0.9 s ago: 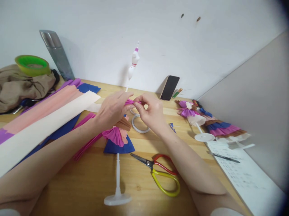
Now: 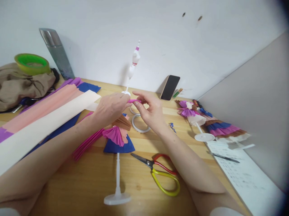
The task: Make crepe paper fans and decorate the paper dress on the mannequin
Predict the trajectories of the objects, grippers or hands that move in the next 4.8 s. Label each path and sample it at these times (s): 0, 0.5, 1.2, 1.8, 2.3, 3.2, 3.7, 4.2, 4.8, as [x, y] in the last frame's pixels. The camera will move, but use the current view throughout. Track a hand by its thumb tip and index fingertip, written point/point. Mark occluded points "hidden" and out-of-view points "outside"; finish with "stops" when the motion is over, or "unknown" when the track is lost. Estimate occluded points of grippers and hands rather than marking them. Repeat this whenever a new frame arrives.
small pleated magenta crepe paper piece: [132, 101] [131, 102] [128, 101] [130, 102] [133, 105] [129, 99] [126, 97] [126, 96] [128, 99]
left hand: [131, 102]/[124, 106] [130, 103]/[121, 107] [129, 113]/[134, 93] [128, 103]/[120, 108] [129, 106]/[119, 110] [132, 107]/[133, 102] [135, 98]/[133, 101] [131, 96]/[129, 102] [132, 97]/[127, 105]
right hand: [135, 101]/[131, 97] [136, 101]/[135, 105] [137, 101]/[137, 106] [135, 102]/[133, 101] [131, 107]/[131, 109] [135, 101]/[136, 106] [130, 103]/[130, 105] [131, 104]/[132, 103] [136, 98]/[130, 105]

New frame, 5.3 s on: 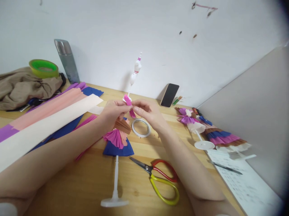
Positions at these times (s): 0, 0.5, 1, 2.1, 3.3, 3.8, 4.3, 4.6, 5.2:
small pleated magenta crepe paper piece: [130, 106] [133, 110] [140, 106] [144, 102] [146, 101] [144, 102] stops
right hand: [130, 110]/[129, 109] [131, 113]/[133, 108] [142, 105]/[143, 102] [148, 102]/[150, 98] [150, 100]/[152, 97] [149, 101]/[150, 99] stops

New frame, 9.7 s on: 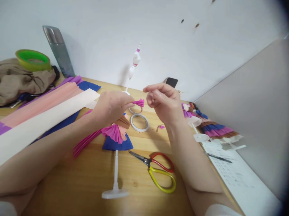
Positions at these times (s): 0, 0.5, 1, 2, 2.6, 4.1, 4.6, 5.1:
small pleated magenta crepe paper piece: hidden [138, 104] [132, 101] [133, 95] [134, 97] [132, 96] stops
right hand: [153, 92]/[147, 91] [134, 106]/[135, 103] [137, 103]/[140, 108] [138, 99]/[140, 102] [133, 102]/[137, 93] [138, 95]/[139, 95] [138, 97]/[138, 95] [136, 97]/[138, 96]

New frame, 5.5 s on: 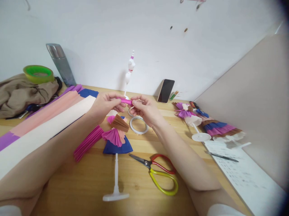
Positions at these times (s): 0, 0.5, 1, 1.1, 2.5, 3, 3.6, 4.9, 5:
left hand: [123, 102]/[126, 100] [123, 101]/[125, 100] [121, 101]/[123, 100] [121, 100]/[124, 96] [123, 98]/[121, 99] [125, 102]/[124, 100] [121, 103]/[123, 100] [122, 100]/[122, 98] [121, 101]/[123, 93]
right hand: [130, 101]/[132, 101] [130, 102]/[133, 103] [133, 101]/[134, 101] [133, 100]/[136, 99] [135, 99]/[136, 99] [136, 100]/[138, 96] [136, 100]/[138, 97] stops

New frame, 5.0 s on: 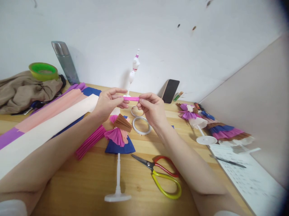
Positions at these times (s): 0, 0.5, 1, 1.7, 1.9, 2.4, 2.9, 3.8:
small pleated magenta crepe paper piece: [132, 99] [132, 99] [131, 98] [132, 106] [132, 107] [127, 110] [129, 109] [133, 113]
left hand: [125, 100]/[127, 92] [125, 98]/[128, 90] [122, 96]/[127, 91] [133, 104]/[131, 110] [134, 109]/[131, 114] [135, 106]/[128, 119] [134, 112]/[128, 118] [118, 109]/[120, 111]
right hand: [139, 100]/[141, 98] [140, 100]/[141, 95] [140, 100]/[140, 96] [133, 103]/[134, 102] [132, 104]/[134, 103] [132, 113]/[128, 102] [133, 109]/[133, 110] [136, 118]/[139, 120]

